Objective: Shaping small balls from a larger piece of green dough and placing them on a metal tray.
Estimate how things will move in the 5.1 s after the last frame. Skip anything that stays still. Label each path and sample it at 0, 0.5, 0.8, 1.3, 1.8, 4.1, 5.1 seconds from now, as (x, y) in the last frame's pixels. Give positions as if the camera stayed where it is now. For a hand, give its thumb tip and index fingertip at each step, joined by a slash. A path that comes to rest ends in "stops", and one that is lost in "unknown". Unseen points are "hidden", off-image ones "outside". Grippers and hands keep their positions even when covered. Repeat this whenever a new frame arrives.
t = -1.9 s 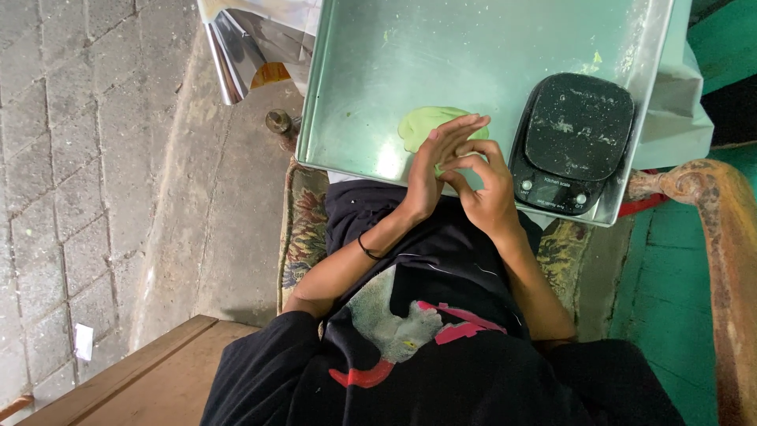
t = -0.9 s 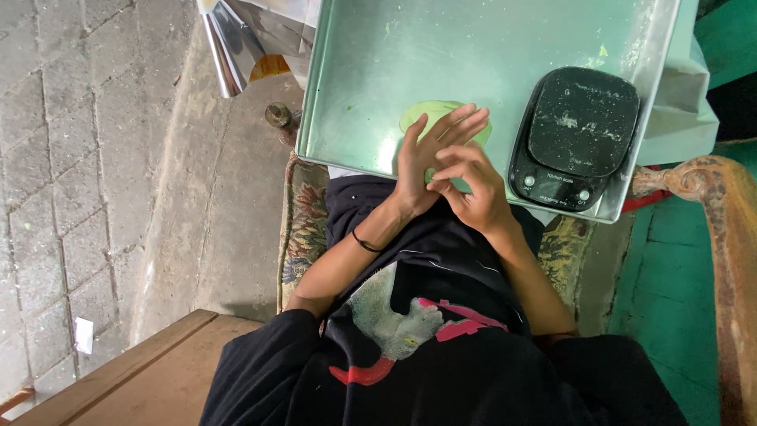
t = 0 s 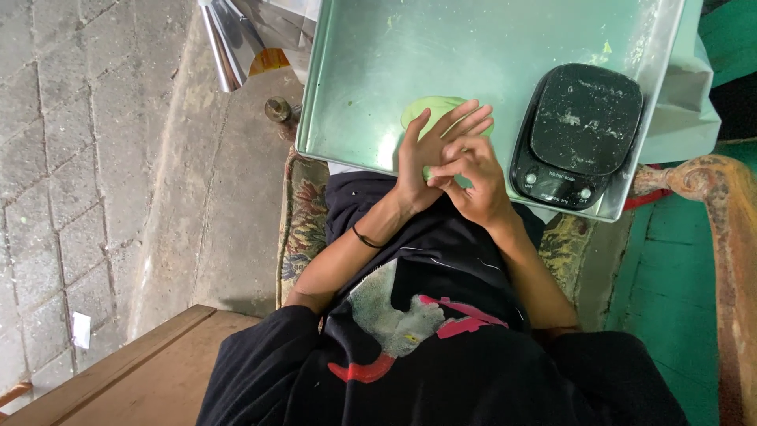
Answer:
left hand: (429, 110)/(478, 100) (442, 113)/(485, 106) (429, 111)/(475, 103) (449, 122)/(487, 124) (441, 117)/(483, 118) (421, 121)/(496, 92) (453, 150)/(501, 109)
right hand: (431, 173)/(433, 164) (437, 170)/(445, 161) (432, 168)/(432, 161) (433, 183)/(436, 165) (436, 170)/(435, 163) (427, 258)/(440, 145) (449, 194)/(470, 125)

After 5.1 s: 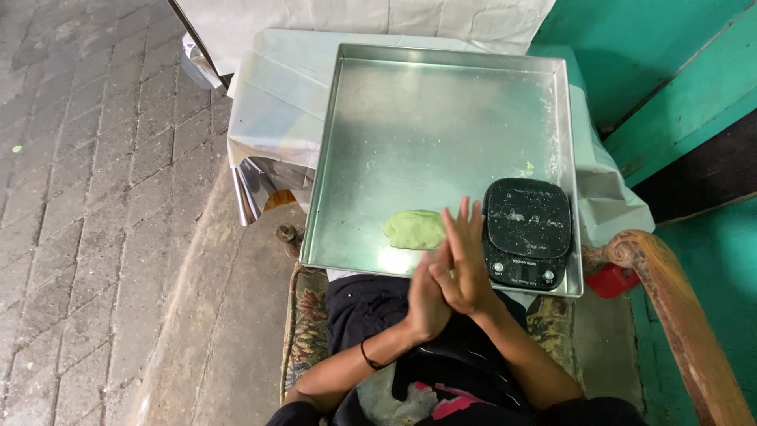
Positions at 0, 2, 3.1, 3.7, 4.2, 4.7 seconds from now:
left hand: (417, 246)/(447, 216) (377, 244)/(421, 205) (412, 273)/(441, 228) (367, 240)/(412, 198) (382, 245)/(426, 208) (381, 244)/(428, 212)
right hand: (422, 282)/(427, 229) (401, 353)/(391, 267) (424, 309)/(433, 218) (404, 361)/(387, 281) (404, 354)/(393, 279) (407, 316)/(404, 240)

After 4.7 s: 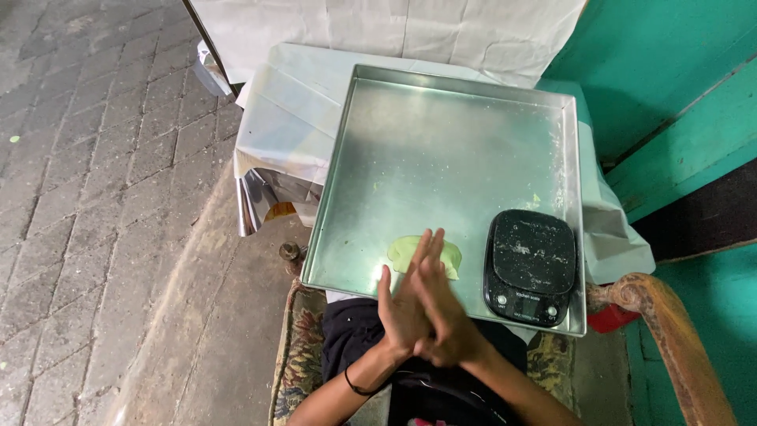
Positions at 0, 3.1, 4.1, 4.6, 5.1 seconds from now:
small green dough ball: hidden hidden (404, 289) (427, 279) (427, 280)
left hand: (392, 273)/(440, 242) (392, 261)/(441, 236) (386, 253)/(411, 231) (433, 285)/(429, 260) (424, 278)/(426, 271)
right hand: (418, 352)/(419, 273) (405, 372)/(399, 291) (406, 294)/(407, 279) (421, 284)/(427, 270) (423, 283)/(427, 269)

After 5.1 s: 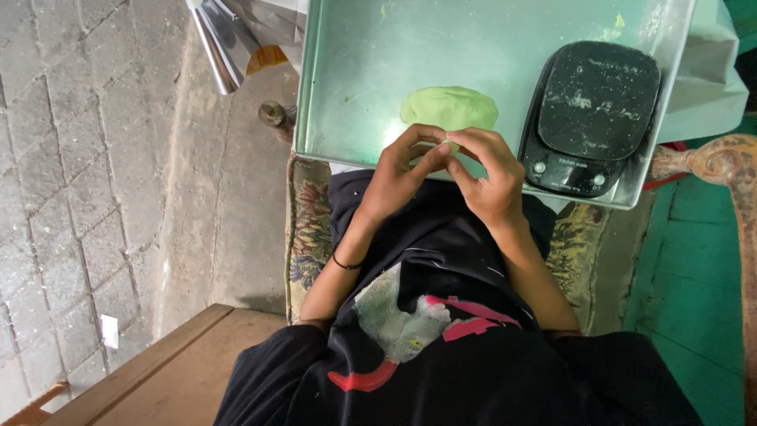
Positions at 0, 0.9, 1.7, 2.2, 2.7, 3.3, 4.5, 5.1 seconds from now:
left hand: (448, 145)/(451, 134) (409, 121)/(469, 72) (385, 123)/(451, 103) (450, 104)/(466, 115) (411, 166)/(454, 137) (392, 127)/(464, 82) (449, 97)/(447, 118) (432, 137)/(477, 98)
right hand: (445, 150)/(452, 132) (426, 225)/(421, 121) (430, 253)/(422, 131) (409, 266)/(403, 159) (413, 265)/(399, 173) (409, 269)/(388, 199) (406, 265)/(393, 166) (409, 280)/(388, 196)

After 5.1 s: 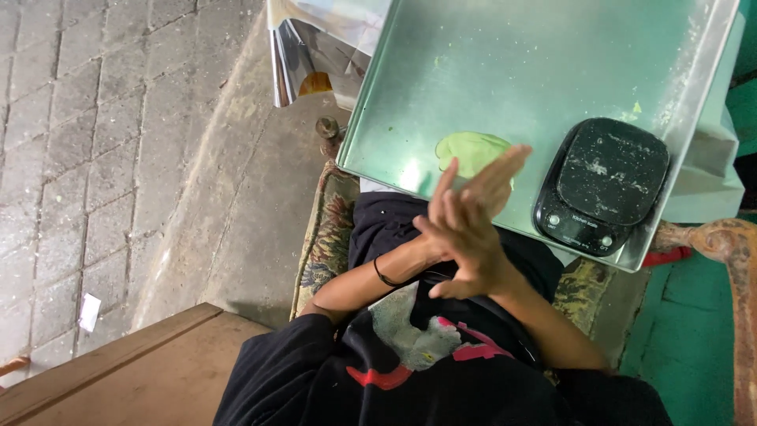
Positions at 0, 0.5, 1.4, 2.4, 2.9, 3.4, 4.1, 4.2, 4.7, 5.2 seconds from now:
left hand: (471, 168)/(513, 143) (479, 181)/(506, 153) (491, 186)/(511, 159) unknown
right hand: (428, 294)/(422, 212) (424, 283)/(417, 209) (494, 174)/(488, 169) (503, 163)/(494, 154) (498, 166)/(491, 155) (514, 169)/(514, 157) (506, 172)/(517, 160) (508, 173)/(515, 168) (516, 189)/(518, 181) (534, 189)/(536, 183)

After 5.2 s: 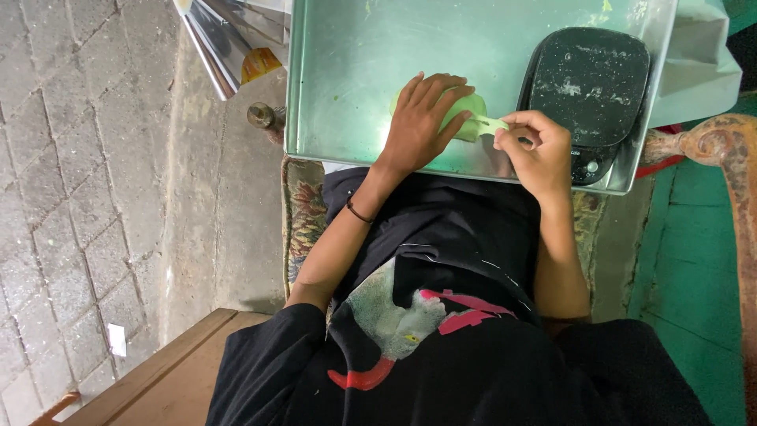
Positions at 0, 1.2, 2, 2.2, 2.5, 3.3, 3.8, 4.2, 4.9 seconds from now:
small torn piece of green dough: (499, 127) (560, 91) (579, 96) (579, 96) (579, 96) (579, 96) (579, 98) stops
right hand: (501, 130)/(503, 122) (527, 106)/(533, 88) (530, 110)/(529, 100) (475, 132)/(480, 115) (477, 135)/(480, 126) (593, 100)/(599, 84) (569, 107)/(587, 86) (584, 98)/(590, 79) (478, 137)/(481, 129)

